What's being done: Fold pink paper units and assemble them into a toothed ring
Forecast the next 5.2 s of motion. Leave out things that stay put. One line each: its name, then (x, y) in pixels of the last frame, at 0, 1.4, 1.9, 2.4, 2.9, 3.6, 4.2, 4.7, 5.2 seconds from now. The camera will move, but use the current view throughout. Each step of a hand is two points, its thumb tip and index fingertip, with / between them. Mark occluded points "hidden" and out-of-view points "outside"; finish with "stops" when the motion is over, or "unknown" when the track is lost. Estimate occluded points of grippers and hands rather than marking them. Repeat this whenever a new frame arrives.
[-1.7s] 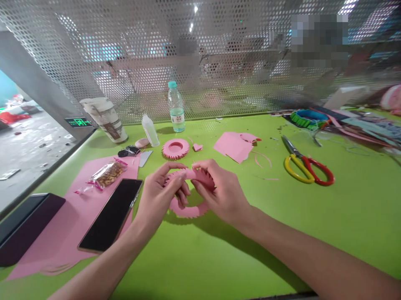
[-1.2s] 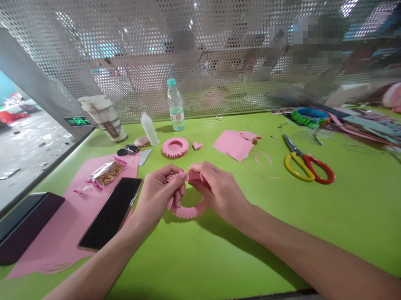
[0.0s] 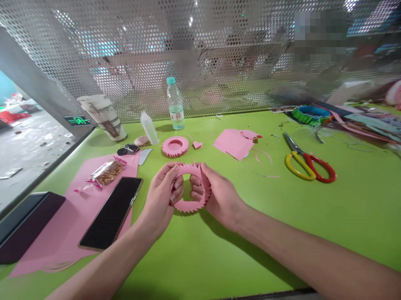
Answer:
thin pink toothed paper ring: (190, 187) (190, 187) (188, 183) (191, 186) (189, 191) (190, 194) (191, 196) (190, 195) (188, 199)
left hand: (183, 165)/(178, 173) (178, 163)/(188, 171) (174, 163)/(179, 174) (186, 167)/(196, 179) (181, 165)/(188, 169) (186, 173)/(177, 159) (194, 215)/(188, 177) (194, 215)/(180, 173) (187, 223)/(185, 182)
right hand: (197, 164)/(194, 175) (197, 162)/(194, 180) (200, 156)/(197, 179) (196, 163)/(197, 178) (192, 164)/(193, 182) (191, 175)/(193, 174) (193, 215)/(191, 175) (193, 213)/(195, 172) (198, 216)/(193, 179)

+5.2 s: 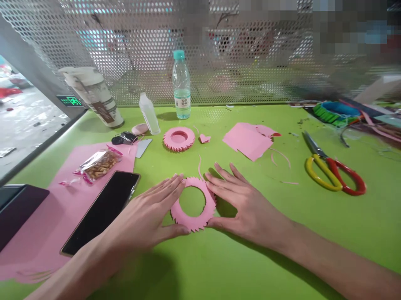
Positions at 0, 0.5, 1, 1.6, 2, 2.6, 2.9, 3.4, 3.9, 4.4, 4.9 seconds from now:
thin pink toothed paper ring: (192, 203) (191, 201) (127, 136) (140, 144) (174, 181) (190, 200) stops
thick pink toothed paper ring stack: (179, 138) (179, 138) (177, 138) (182, 198) (189, 202) stops
left hand: (190, 230)/(189, 182) (187, 229)/(189, 178) (94, 138)/(135, 135) (116, 152)/(142, 134) (171, 211)/(165, 153) (181, 226)/(188, 179) (181, 223)/(186, 175) (181, 223)/(187, 176) (172, 224)/(179, 170) (178, 223)/(178, 168) (182, 225)/(184, 174)
right hand: (204, 224)/(199, 180) (202, 228)/(201, 182) (181, 158)/(178, 147) (186, 221)/(186, 219) (223, 179)/(214, 187) (221, 173)/(220, 185) (221, 174)/(220, 185) (220, 173)/(219, 185) (203, 194)/(206, 180) (195, 218)/(198, 172) (193, 219)/(195, 172)

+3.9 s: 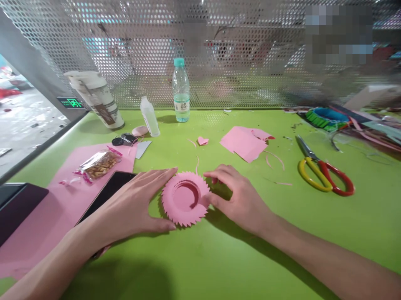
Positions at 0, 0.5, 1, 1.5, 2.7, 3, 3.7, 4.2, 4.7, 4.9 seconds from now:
left hand: (170, 224)/(177, 171) (176, 223)/(177, 168) (180, 224)/(183, 174) (185, 234)/(192, 206) (187, 217)/(195, 219) (184, 214)/(196, 216) (174, 187)/(173, 161) (180, 193)/(181, 175) (181, 195)/(181, 177) (180, 187)/(179, 171)
right hand: (200, 194)/(203, 180) (192, 216)/(196, 172) (191, 217)/(193, 173) (204, 202)/(199, 175) (208, 173)/(203, 174) (212, 168)/(208, 168) (202, 190)/(197, 176) (201, 193)/(199, 183) (201, 191)/(197, 183) (202, 189)/(197, 183)

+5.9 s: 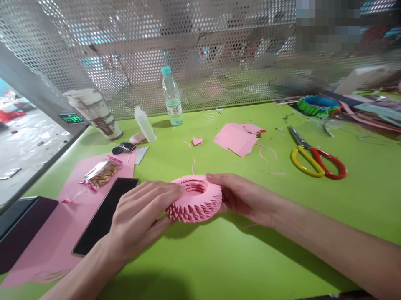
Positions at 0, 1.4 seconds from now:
thin pink toothed paper ring: (194, 193) (133, 150)
thick pink toothed paper ring stack: (194, 204) (136, 159)
left hand: (175, 208)/(186, 195) (129, 167)/(126, 155)
right hand: (202, 180)/(197, 187) (178, 197)/(175, 184)

